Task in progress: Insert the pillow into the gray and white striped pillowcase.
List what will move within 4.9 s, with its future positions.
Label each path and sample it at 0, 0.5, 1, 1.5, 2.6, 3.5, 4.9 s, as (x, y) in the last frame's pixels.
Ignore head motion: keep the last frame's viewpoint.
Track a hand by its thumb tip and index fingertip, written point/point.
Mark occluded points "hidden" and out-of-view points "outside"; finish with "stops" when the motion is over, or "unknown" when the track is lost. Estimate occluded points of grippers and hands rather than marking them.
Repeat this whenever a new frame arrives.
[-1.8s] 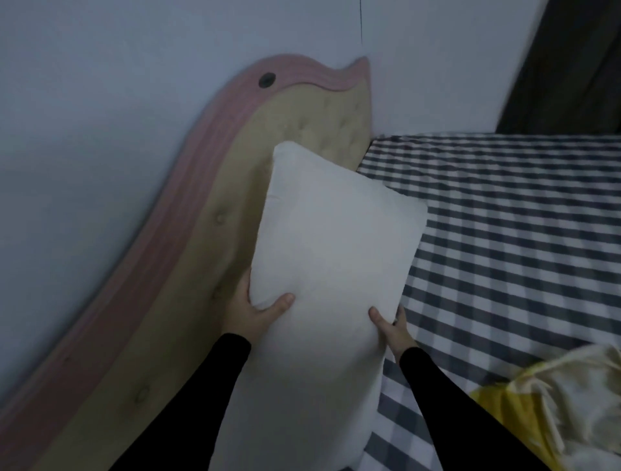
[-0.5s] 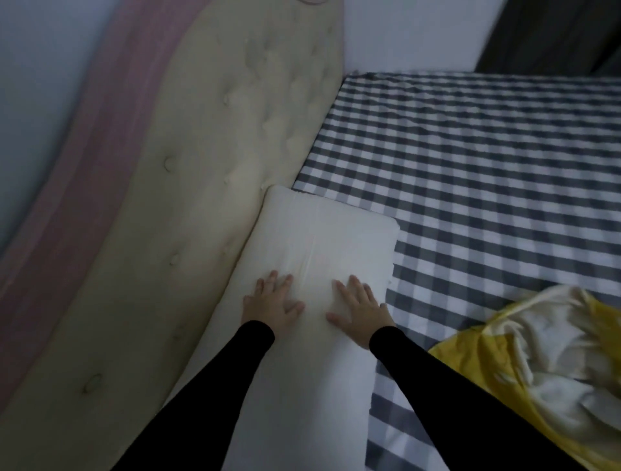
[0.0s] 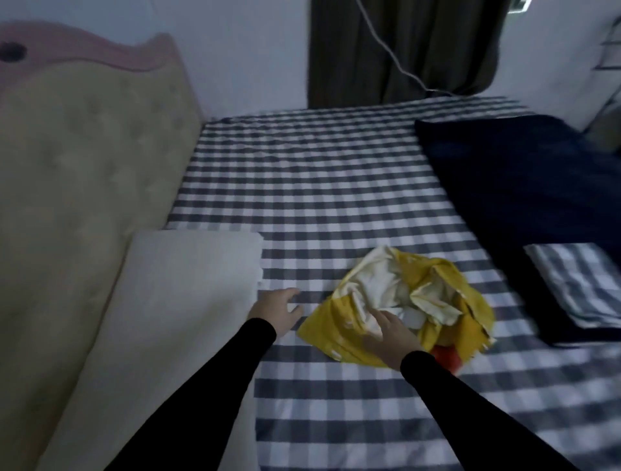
gray and white checkered pillowcase: (579, 284) (579, 284) (579, 284) (579, 284) (482, 287) (371, 266) (388, 330)
left hand: (305, 304)/(299, 290) (500, 323)/(483, 307) (617, 324)/(590, 309) (590, 308)/(578, 308) (508, 183)/(505, 190) outside (347, 171)/(307, 182)
right hand: (360, 333)/(369, 306) (569, 361)/(570, 340) outside outside (589, 179)/(613, 186) (543, 42)/(524, 63) (486, 217)/(485, 237)

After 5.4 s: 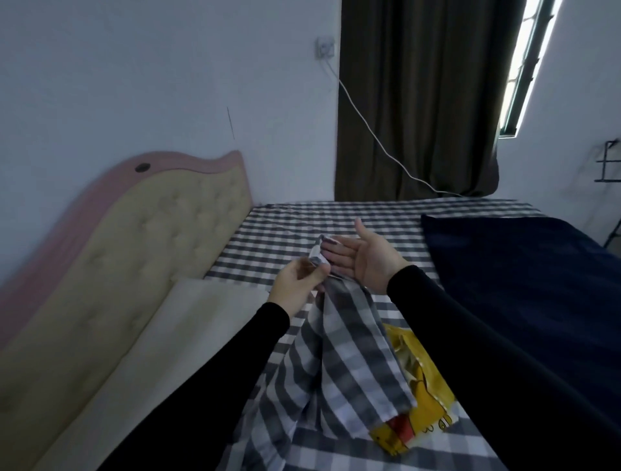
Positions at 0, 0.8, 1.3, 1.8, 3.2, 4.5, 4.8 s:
white pillow: (170, 350) (170, 350) (170, 350) (170, 350) (170, 350) (194, 349) (193, 355)
gray and white checkered pillowcase: (330, 369) (310, 373) (314, 365) (307, 369) (346, 281) (313, 357) (313, 357)
left hand: (331, 263)/(325, 266) (286, 249)/(263, 267) (305, 224)/(292, 250) (281, 275)/(278, 291) (262, 269)/(270, 281) (190, 317)/(154, 316) (188, 316)/(167, 328)
right hand: (350, 222)/(327, 239) (302, 274)/(305, 281) (321, 318)/(330, 326) (365, 316)/(372, 331) (318, 196)/(323, 201) (240, 323)/(259, 324) (239, 338)/(253, 340)

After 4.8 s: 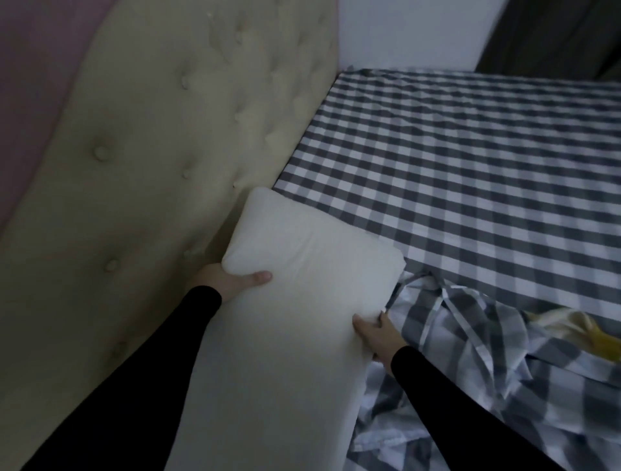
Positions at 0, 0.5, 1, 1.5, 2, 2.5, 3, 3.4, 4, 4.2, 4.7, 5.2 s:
white pillow: (281, 340) (300, 364) (313, 353) (325, 359) (344, 408) outside hidden hidden hidden outside outside outside
gray and white checkered pillowcase: (475, 369) (542, 392) (517, 401) (519, 396) (580, 418) outside outside hidden outside outside outside outside
left hand: (272, 274)/(235, 275) (306, 304)/(268, 283) (319, 266)/(279, 243) (360, 258)/(306, 244) (365, 307)/(320, 285) (468, 393)/(388, 342) outside outside outside outside/(482, 460) outside (425, 437)/(378, 348)
right hand: (350, 314)/(365, 312) (459, 310)/(455, 314) (450, 308)/(448, 293) (457, 317)/(455, 316) (499, 285)/(490, 289) (606, 319)/outside outside outside outside outside (577, 465)/(563, 436) (456, 382)/(460, 347)

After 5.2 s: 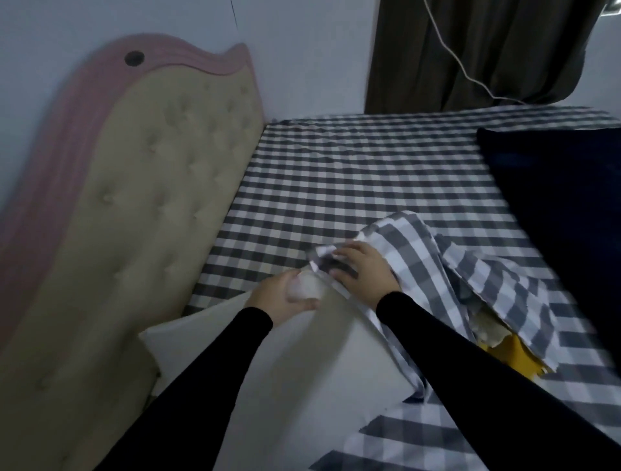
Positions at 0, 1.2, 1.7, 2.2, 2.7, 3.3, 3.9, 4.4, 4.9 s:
white pillow: (306, 350) (319, 342) (312, 329) (293, 340) (288, 341) (286, 341) (267, 347) (267, 342) (372, 292)
gray and white checkered pillowcase: (441, 286) (429, 297) (448, 299) (492, 287) (470, 283) (470, 285) (415, 271) (399, 260) (530, 171)
left hand: (322, 302)/(300, 276) (347, 374)/(352, 391) (327, 346)/(325, 355) (278, 300)/(296, 335) (276, 309)/(261, 326) (315, 336)/(278, 300) (287, 336)/(264, 296) (252, 339)/(229, 318) (344, 280)/(315, 280)
right hand: (331, 270)/(333, 257) (404, 353)/(412, 367) (388, 340)/(392, 330) (431, 278)/(423, 274) (388, 267)/(388, 263) (387, 261)/(390, 256) (309, 298)/(305, 275) (310, 268)/(310, 276) (366, 186)/(365, 192)

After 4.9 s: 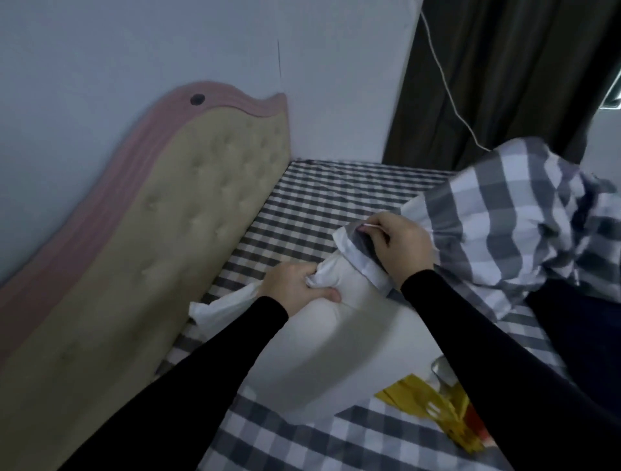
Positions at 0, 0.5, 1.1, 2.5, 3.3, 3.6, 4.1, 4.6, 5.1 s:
white pillow: (364, 311) (342, 348) (347, 344) (350, 337) (343, 312) (347, 315) (352, 306) (317, 329) (301, 334)
gray and white checkered pillowcase: (495, 228) (444, 305) (444, 298) (435, 283) (395, 289) (402, 286) (410, 279) (416, 277) (392, 278)
left hand: (342, 298)/(318, 294) (326, 319)/(307, 312) (327, 313)/(304, 313) (304, 321)/(288, 299) (354, 342)/(343, 315) (360, 388)/(357, 334) (347, 327)/(335, 327) (295, 288)/(281, 289) (293, 331)/(266, 287)
right hand: (368, 223)/(368, 228) (356, 314)/(375, 305) (372, 304)/(374, 308) (324, 272)/(318, 273) (417, 343)/(423, 349) (391, 353)/(403, 349) (409, 320)/(405, 320) (347, 261)/(356, 264) (347, 269)/(346, 273)

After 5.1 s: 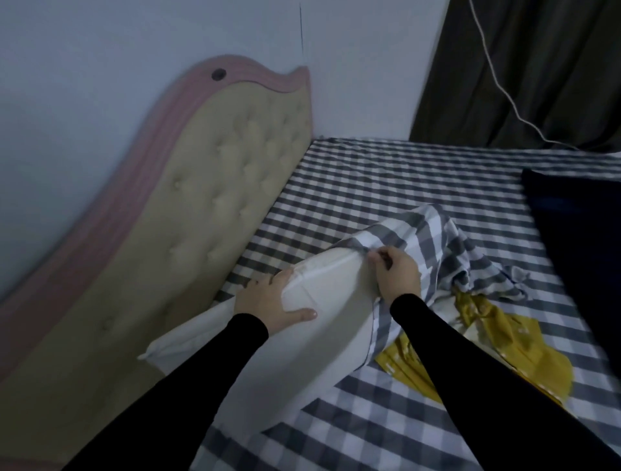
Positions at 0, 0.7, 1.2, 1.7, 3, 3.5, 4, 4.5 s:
white pillow: (325, 316) (302, 315) (320, 307) (316, 304) (324, 321) (327, 313) (324, 320) (323, 337)
gray and white checkered pillowcase: (422, 262) (376, 269) (376, 240) (355, 249) (331, 268) (335, 272) (332, 274) (326, 291)
left hand: (317, 313)/(290, 268) (259, 338)/(232, 295) (311, 303)/(294, 284) (285, 327)/(264, 292) (271, 339)/(252, 336) (292, 300)/(262, 295) (292, 309)/(257, 311) (280, 334)/(250, 341)
right hand: (374, 251)/(372, 255) (303, 299)/(312, 290) (294, 241)/(288, 244) (320, 282)/(333, 291) (368, 342)/(370, 341) (387, 312)/(398, 316) (369, 313)/(383, 317) (366, 333)/(383, 341)

